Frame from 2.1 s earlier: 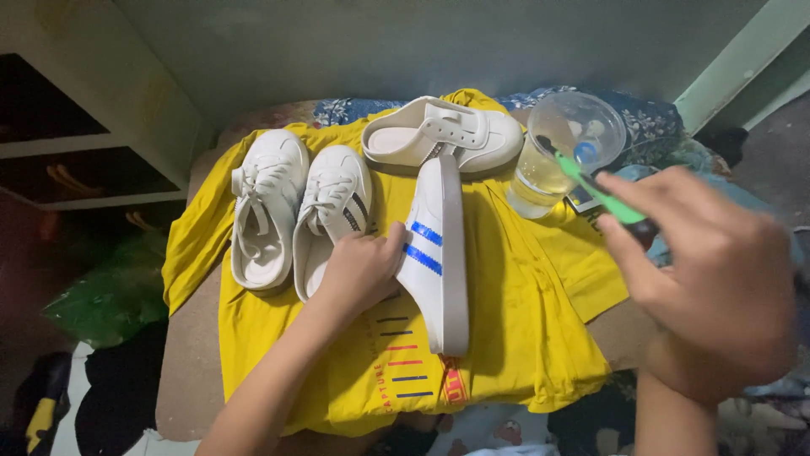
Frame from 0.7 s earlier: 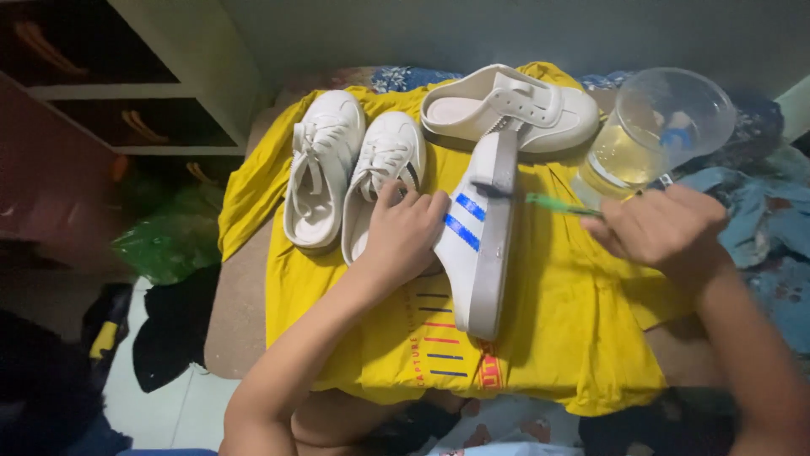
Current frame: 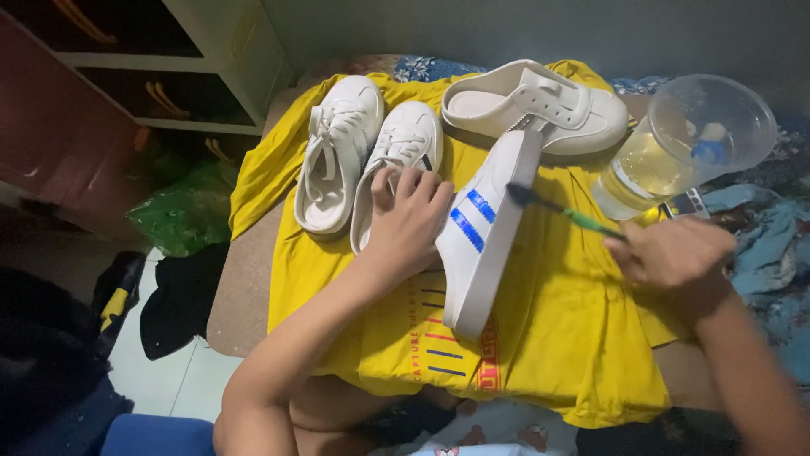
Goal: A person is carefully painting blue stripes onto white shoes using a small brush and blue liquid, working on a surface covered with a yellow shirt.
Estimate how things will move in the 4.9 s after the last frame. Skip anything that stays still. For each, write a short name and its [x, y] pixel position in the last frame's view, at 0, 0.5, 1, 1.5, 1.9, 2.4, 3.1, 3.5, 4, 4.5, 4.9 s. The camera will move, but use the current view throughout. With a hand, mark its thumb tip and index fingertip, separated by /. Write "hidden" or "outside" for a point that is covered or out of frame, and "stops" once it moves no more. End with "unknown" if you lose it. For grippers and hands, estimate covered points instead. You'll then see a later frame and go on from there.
green and black toothbrush: [585, 222] [547, 271] [584, 222] [570, 242] [576, 235] [582, 247] [557, 255] [571, 239] [573, 233] [577, 227] [573, 239]
left hand: [440, 211]/[440, 204] [429, 203]/[436, 180] [432, 199]/[435, 189] [429, 204]/[432, 190] [434, 201]/[432, 190] [432, 199]/[430, 190] [440, 196]/[431, 190] [437, 199]/[437, 189] [429, 190]/[436, 190] [423, 187]/[431, 193] [424, 196]/[439, 185]
right hand: [605, 245]/[626, 250] [585, 280]/[594, 256] [616, 248]/[619, 227] [601, 268]/[605, 236] [603, 261]/[613, 231] [620, 264]/[629, 247] [589, 274]/[606, 254] [606, 256]/[608, 233] [608, 256]/[609, 232] [606, 250]/[616, 234] [602, 262]/[616, 233]

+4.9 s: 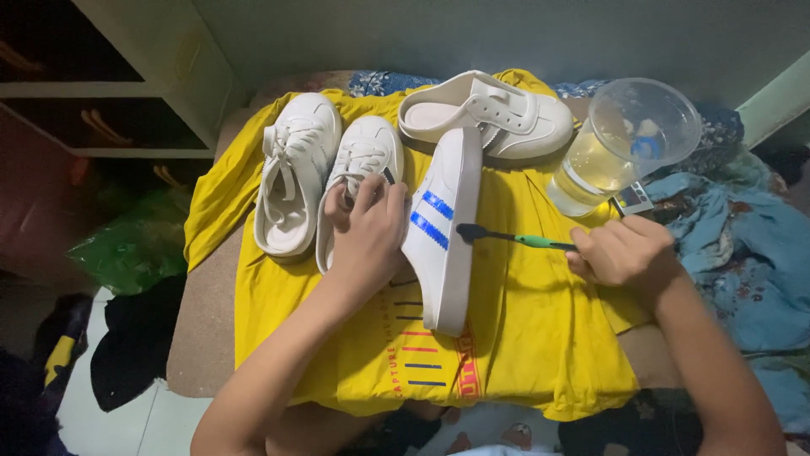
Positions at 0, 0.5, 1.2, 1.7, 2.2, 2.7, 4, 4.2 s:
green and black toothbrush: [535, 241] [528, 242] [525, 247] [525, 255] [529, 242] [522, 252] [528, 236] [495, 268]
left hand: [388, 212]/[401, 199] [389, 216]/[405, 203] [389, 221]/[404, 208] [370, 236]/[396, 211] [376, 219]/[396, 211] [388, 217]/[400, 206] [396, 210]/[401, 207] [396, 210]/[400, 210]
right hand: [564, 260]/[573, 232] [565, 259]/[572, 237] [559, 266]/[568, 241] [559, 265]/[574, 256] [561, 255]/[573, 242] [557, 262]/[553, 236] [568, 255]/[572, 227] [539, 279]/[534, 253]

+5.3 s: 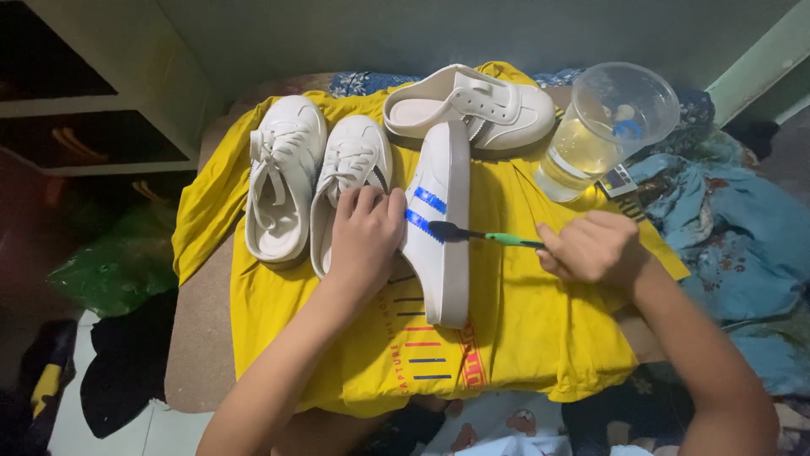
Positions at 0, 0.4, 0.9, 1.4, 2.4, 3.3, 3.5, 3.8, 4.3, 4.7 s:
green and black toothbrush: [506, 239] [518, 253] [536, 184] [530, 189] [536, 183] [548, 160] [527, 164] [545, 170] [537, 162] [649, 118]
right hand: [548, 248]/[544, 224] [555, 261]/[554, 245] [555, 210]/[561, 186] [551, 215]/[553, 195] [559, 211]/[559, 191] [581, 176]/[573, 155] [563, 181]/[556, 161] [575, 191]/[573, 166] [564, 183]/[566, 159] [675, 148]/[684, 109]

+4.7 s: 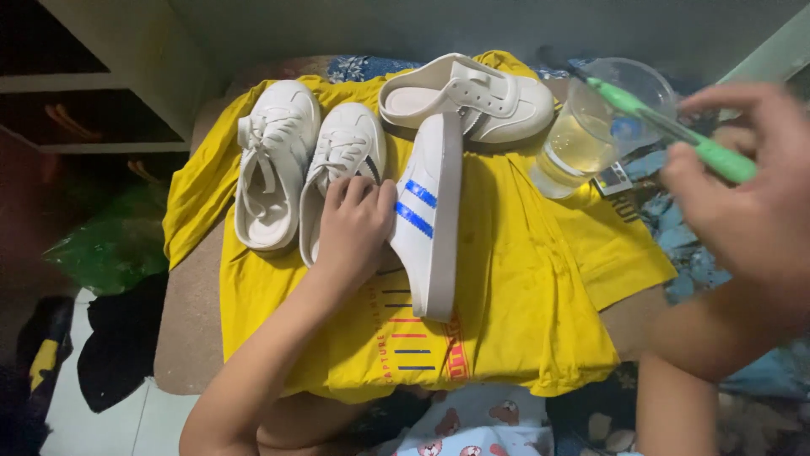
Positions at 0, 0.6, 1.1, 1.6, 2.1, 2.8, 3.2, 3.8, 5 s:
green and black toothbrush: [645, 113] [800, 119] [757, 123] [719, 96] [695, 92] [652, 102] [633, 109] [624, 110] [596, 113]
right hand: [669, 144]/[681, 105] outside outside [758, 54]/[767, 73] [736, 54]/[750, 62] [678, 67]/[694, 73] [658, 66]/[690, 67] [638, 74]/[668, 59] [600, 86]/[629, 78]

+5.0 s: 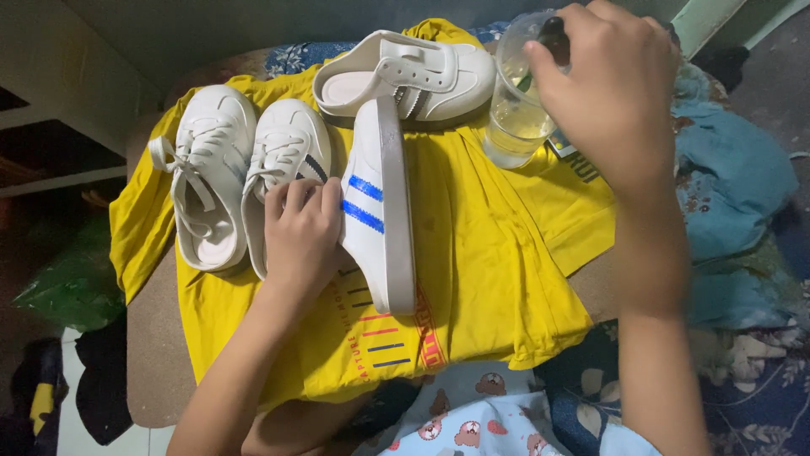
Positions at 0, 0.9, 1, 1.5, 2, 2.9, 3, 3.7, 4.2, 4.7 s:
green and black toothbrush: [529, 73] [527, 57] [528, 57] [533, 50] [545, 83] [612, 151] [634, 140] [626, 132] [619, 134] [604, 126]
left hand: [328, 203]/[332, 188] [331, 205]/[333, 193] [327, 204]/[332, 195] [330, 204]/[333, 191] [320, 202]/[329, 196] [325, 206]/[330, 204] [327, 208]/[331, 204] stops
right hand: [529, 44]/[558, 30] [510, 62]/[536, 52] [511, 62]/[541, 56] [516, 57]/[543, 50] [556, 69]/[576, 54] [639, 189]/[651, 192] [654, 179]/[668, 181] [652, 165]/[668, 156] [638, 180]/[659, 175] [634, 170]/[642, 163]

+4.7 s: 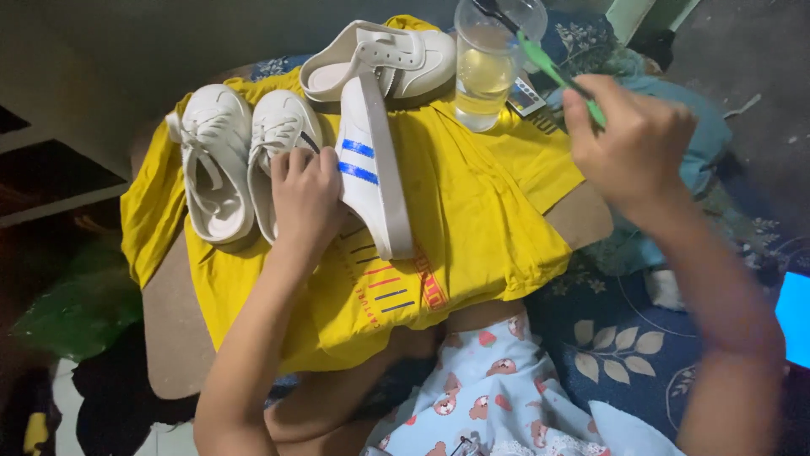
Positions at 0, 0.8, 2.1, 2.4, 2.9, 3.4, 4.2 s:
green and black toothbrush: [542, 61] [448, 170] [443, 182] [440, 183] [439, 193] [438, 195] [447, 183]
left hand: [328, 175]/[328, 171] [319, 165]/[319, 164] [321, 174]/[321, 168] [323, 174]/[321, 166] [316, 172]/[314, 161] stops
right hand: [571, 92]/[576, 87] [482, 175]/[479, 159] [481, 186]/[479, 170] [479, 189]/[476, 172] [475, 195]/[473, 179] [474, 194]/[480, 185] [476, 187]/[482, 173]

